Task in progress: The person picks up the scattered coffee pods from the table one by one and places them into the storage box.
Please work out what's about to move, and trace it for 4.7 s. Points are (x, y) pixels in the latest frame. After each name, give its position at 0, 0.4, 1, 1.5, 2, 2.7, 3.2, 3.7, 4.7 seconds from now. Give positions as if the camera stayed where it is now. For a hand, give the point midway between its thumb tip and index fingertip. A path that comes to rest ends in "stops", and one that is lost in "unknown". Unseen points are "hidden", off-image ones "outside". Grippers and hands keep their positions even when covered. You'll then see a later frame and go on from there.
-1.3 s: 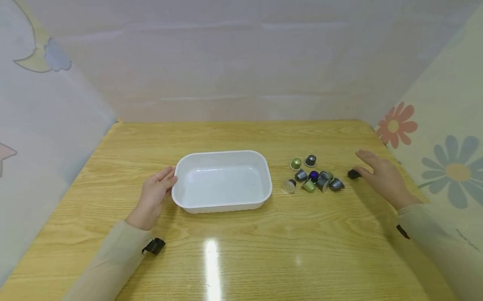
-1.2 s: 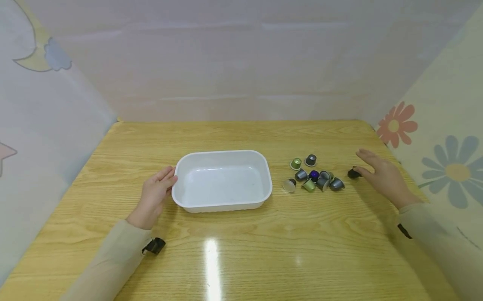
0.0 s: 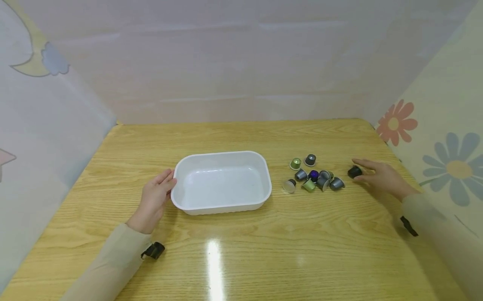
black coffee pod: (354, 172) (354, 172) (353, 169) (347, 166) (340, 165) (321, 162) (309, 162) (296, 159) (274, 154)
right hand: (358, 168) (356, 169) (354, 166) (348, 161) (342, 160) (323, 158) (311, 158) (298, 156) (276, 152)

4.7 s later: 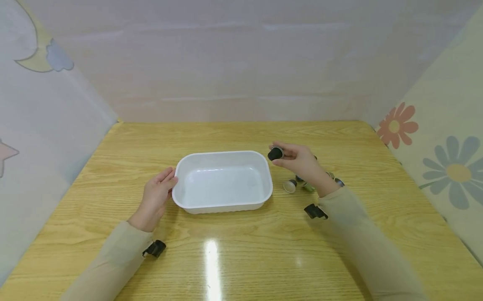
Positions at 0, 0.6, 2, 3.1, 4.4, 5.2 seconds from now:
black coffee pod: (275, 154) (263, 156) (237, 179) (230, 188) (232, 194) (232, 194)
right hand: (277, 151) (264, 155) (238, 179) (230, 188) (251, 174) (275, 171)

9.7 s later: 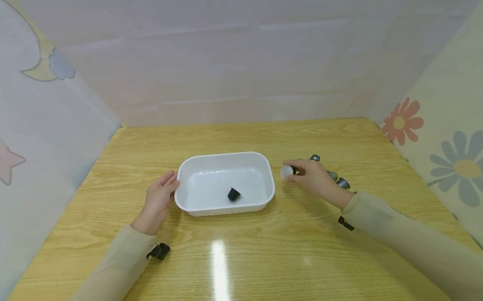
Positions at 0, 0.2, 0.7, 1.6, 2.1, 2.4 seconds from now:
dark coffee pod with silver lid: (288, 171) (286, 169) (279, 167) (263, 159) (255, 160) (251, 160)
right hand: (290, 171) (288, 168) (281, 167) (263, 160) (254, 161) (251, 161)

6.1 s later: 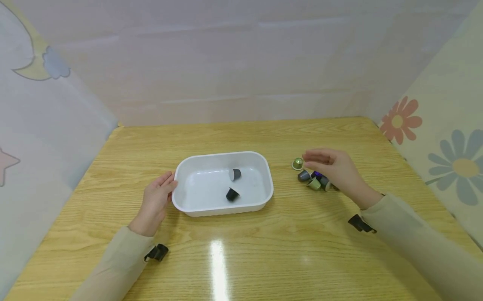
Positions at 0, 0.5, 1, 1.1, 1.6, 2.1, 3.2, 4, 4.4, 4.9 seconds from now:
metallic gray coffee pod: hidden (340, 185) (340, 185) (340, 185) (340, 185) (340, 185) (342, 184) (346, 175) (340, 170) (331, 166)
right hand: (311, 158) (326, 161) (341, 166) (343, 166) (345, 169) (345, 175) (342, 181) (345, 173) (338, 166) (331, 160)

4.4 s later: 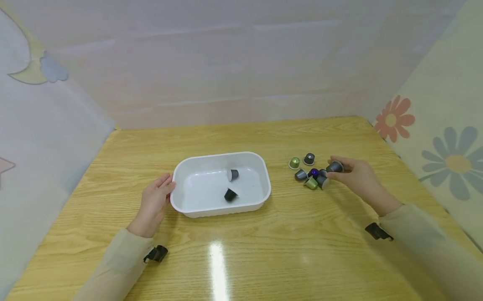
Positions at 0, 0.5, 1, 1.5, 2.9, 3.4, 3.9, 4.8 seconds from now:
metallic gray coffee pod: (335, 168) (327, 164) (318, 161) (308, 159) (279, 160) (268, 164) (260, 173) (249, 183)
right hand: (334, 164) (326, 159) (317, 157) (307, 155) (279, 157) (268, 162) (260, 172) (248, 184)

